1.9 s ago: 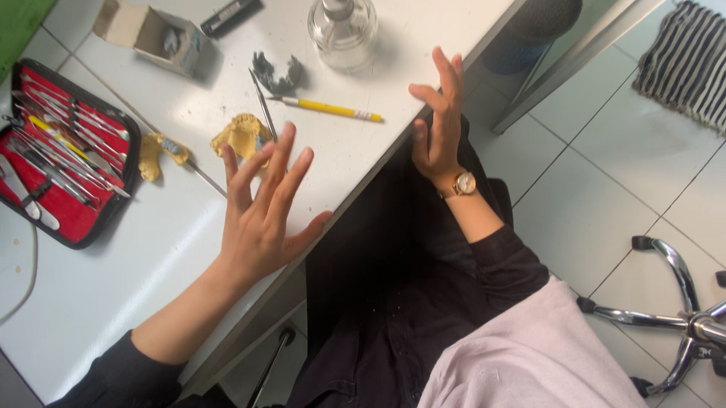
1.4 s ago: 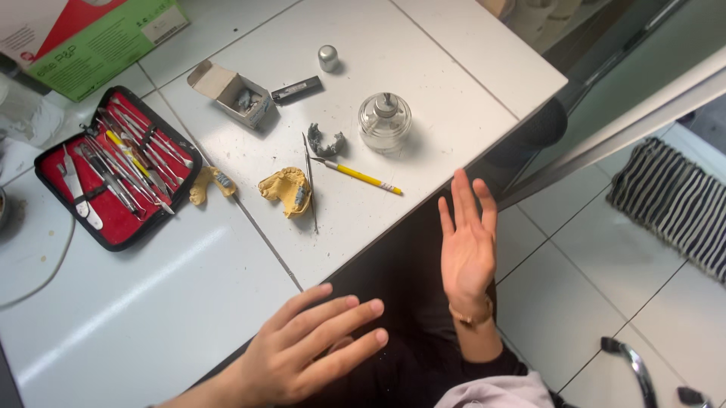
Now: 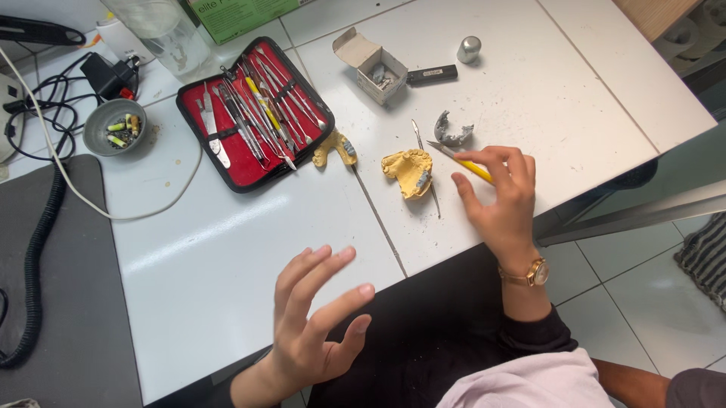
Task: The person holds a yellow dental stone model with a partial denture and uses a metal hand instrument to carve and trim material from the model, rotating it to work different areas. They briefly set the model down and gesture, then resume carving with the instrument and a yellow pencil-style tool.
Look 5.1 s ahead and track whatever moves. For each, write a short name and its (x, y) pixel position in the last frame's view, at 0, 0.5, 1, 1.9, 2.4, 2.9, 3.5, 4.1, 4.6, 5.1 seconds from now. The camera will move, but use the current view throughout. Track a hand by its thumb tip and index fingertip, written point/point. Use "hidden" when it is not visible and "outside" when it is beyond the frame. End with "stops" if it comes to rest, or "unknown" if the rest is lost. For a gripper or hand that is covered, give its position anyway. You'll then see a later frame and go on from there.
yellow-handled carving knife: (470, 165) (476, 169) (499, 175) (451, 158) (451, 158) (451, 158) (477, 141) (502, 164) (476, 202) (470, 216)
left hand: (368, 311)/(364, 288) (422, 304)/(445, 294) (438, 246)/(470, 227) (434, 239)/(454, 179) (428, 227)/(446, 161) (431, 214)/(443, 150) (433, 197)/(432, 153) (428, 197)/(436, 152) (418, 218)/(427, 181) (429, 222)/(429, 169)
right hand: (451, 177)/(457, 158) (488, 169)/(489, 160) (522, 188)/(520, 167) (463, 206)/(470, 166) (463, 193)/(466, 150) (481, 173)/(491, 136) (499, 143)/(512, 139) (506, 158)/(524, 165) (456, 187)/(468, 175) (452, 205)/(463, 194)

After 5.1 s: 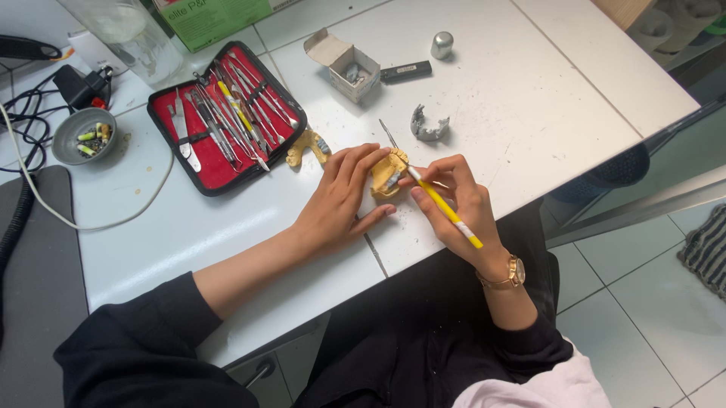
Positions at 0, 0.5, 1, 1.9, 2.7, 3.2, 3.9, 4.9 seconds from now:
yellow upper-jaw dental stone model: (387, 171) (373, 190) (374, 194) (381, 200) (379, 197) (373, 190) (374, 206) (374, 208)
yellow-handled carving knife: (440, 203) (446, 216) (434, 244) (432, 256) (470, 230) (458, 217) (418, 268) (416, 270)
left hand: (394, 210)/(387, 149) (389, 213)/(379, 160) (379, 214)/(371, 162) (391, 230)/(382, 168) (395, 242)/(371, 170) (387, 216)/(375, 160) (384, 223)/(359, 163) (389, 229)/(359, 166)
right hand: (415, 186)/(425, 174) (409, 192)/(419, 182) (391, 211)/(402, 209) (389, 222)/(406, 225) (420, 203)/(430, 200) (413, 206)/(419, 191) (380, 232)/(397, 234) (379, 234)/(398, 236)

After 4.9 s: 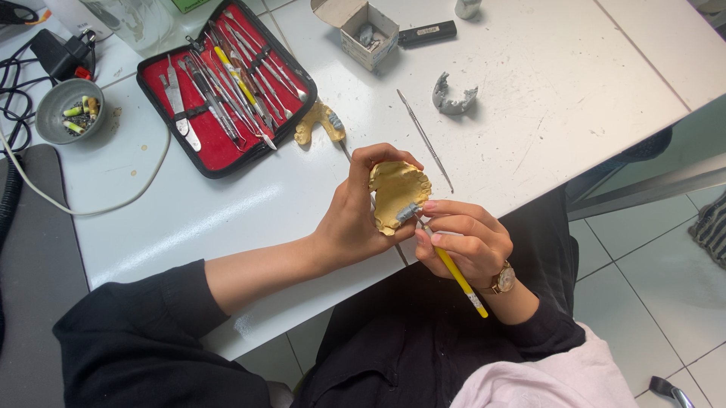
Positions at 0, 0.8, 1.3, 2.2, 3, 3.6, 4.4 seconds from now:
left hand: (425, 225)/(397, 156) (425, 217)/(399, 153) (425, 217)/(398, 152) (412, 208)/(405, 158) (411, 200)/(420, 167) (412, 199)/(429, 174) (413, 197)/(430, 169)
right hand: (413, 229)/(438, 234) (415, 227)/(437, 230) (414, 225)/(436, 229) (413, 220)/(431, 224) (415, 215)/(434, 219) stops

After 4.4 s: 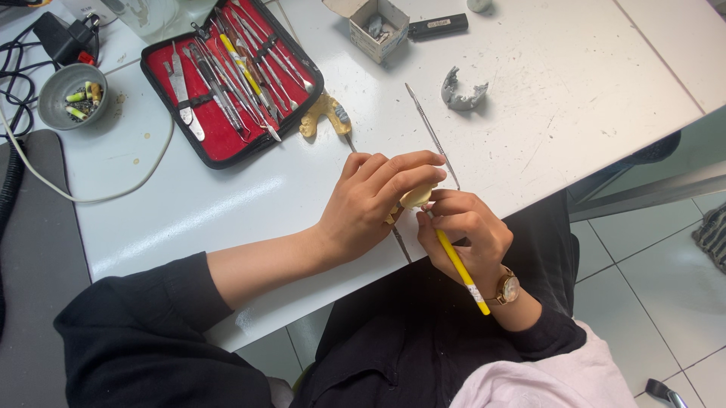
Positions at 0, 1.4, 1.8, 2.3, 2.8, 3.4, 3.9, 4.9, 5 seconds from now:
yellow upper-jaw dental stone model: (413, 196) (386, 218) (373, 210) (360, 204) (356, 197) (395, 186) (409, 197) (428, 211) (428, 211)
yellow-handled carving knife: (456, 260) (434, 284) (424, 282) (410, 270) (412, 270) (489, 221) (480, 262) (471, 276) (471, 275)
left hand: (416, 199)/(434, 172) (394, 234)/(399, 185) (386, 229)/(387, 176) (371, 233)/(368, 168) (371, 233)/(357, 168) (401, 220)/(397, 150) (407, 224)/(419, 168) (428, 233)/(449, 189) (428, 233)/(449, 189)
right hand: (416, 214)/(436, 221) (402, 245)/(419, 255) (390, 242)/(410, 252) (376, 236)/(394, 245) (379, 245)/(392, 243) (442, 211)/(453, 198) (422, 222)/(447, 223) (423, 229)/(446, 244) (422, 229)/(447, 244)

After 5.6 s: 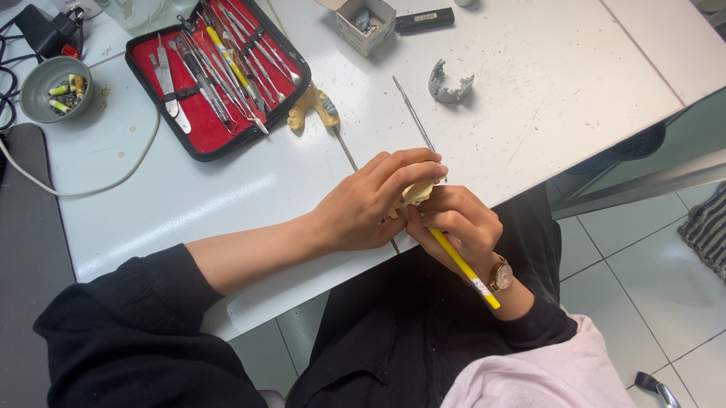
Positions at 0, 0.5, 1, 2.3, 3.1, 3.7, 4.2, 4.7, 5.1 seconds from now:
yellow upper-jaw dental stone model: (415, 193) (413, 190) (416, 190) (386, 178) (346, 130) (355, 131) (365, 139) (369, 145) (366, 145)
yellow-handled carving knife: (457, 257) (460, 258) (467, 259) (505, 210) (493, 205) (497, 183) (507, 178) (502, 189) (503, 187)
thin double-ended metal wax carver: (420, 126) (420, 126) (420, 126) (420, 126) (420, 126) (406, 115) (413, 116) stops
left hand: (411, 211)/(439, 170) (410, 212)/(437, 166) (412, 212)/(439, 167) (395, 213)/(387, 139) (381, 172)/(336, 90) (389, 176)/(344, 91) (396, 183)/(354, 103) (402, 186)/(360, 107) (397, 188)/(360, 105)
right hand: (407, 209)/(430, 220) (408, 209)/(433, 223) (411, 207)/(436, 222) (460, 166)/(476, 162) (445, 168)/(457, 168) (471, 153)/(479, 142) (481, 153)/(494, 159) (475, 160)/(489, 167) (473, 159)/(488, 165)

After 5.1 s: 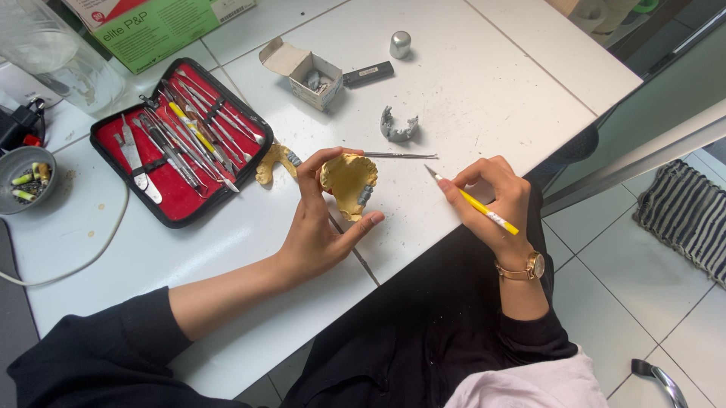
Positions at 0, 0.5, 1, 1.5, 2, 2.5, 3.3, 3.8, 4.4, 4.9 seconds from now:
yellow upper-jaw dental stone model: (348, 184) (357, 184) (364, 195) (372, 203) (375, 204) (370, 209) stops
yellow-handled carving knife: (473, 202) (442, 229) (416, 252) (417, 256) (418, 257) (420, 259) (430, 256) (432, 261) stops
left hand: (382, 217)/(338, 150) (377, 217)/(354, 154) (373, 225)/(378, 172) (370, 226)/(389, 182) (375, 226)/(395, 183) (376, 238)/(391, 186) (371, 240)/(394, 186) (378, 244)/(397, 193) (377, 241)/(394, 190) (376, 244)/(390, 190)
right hand: (443, 181)/(456, 185) (413, 211)/(425, 209) (390, 233)/(399, 225) (386, 234)/(396, 228) (385, 236)/(394, 231) (391, 238)/(400, 237) (399, 239)/(409, 235) (393, 240)/(408, 235) stops

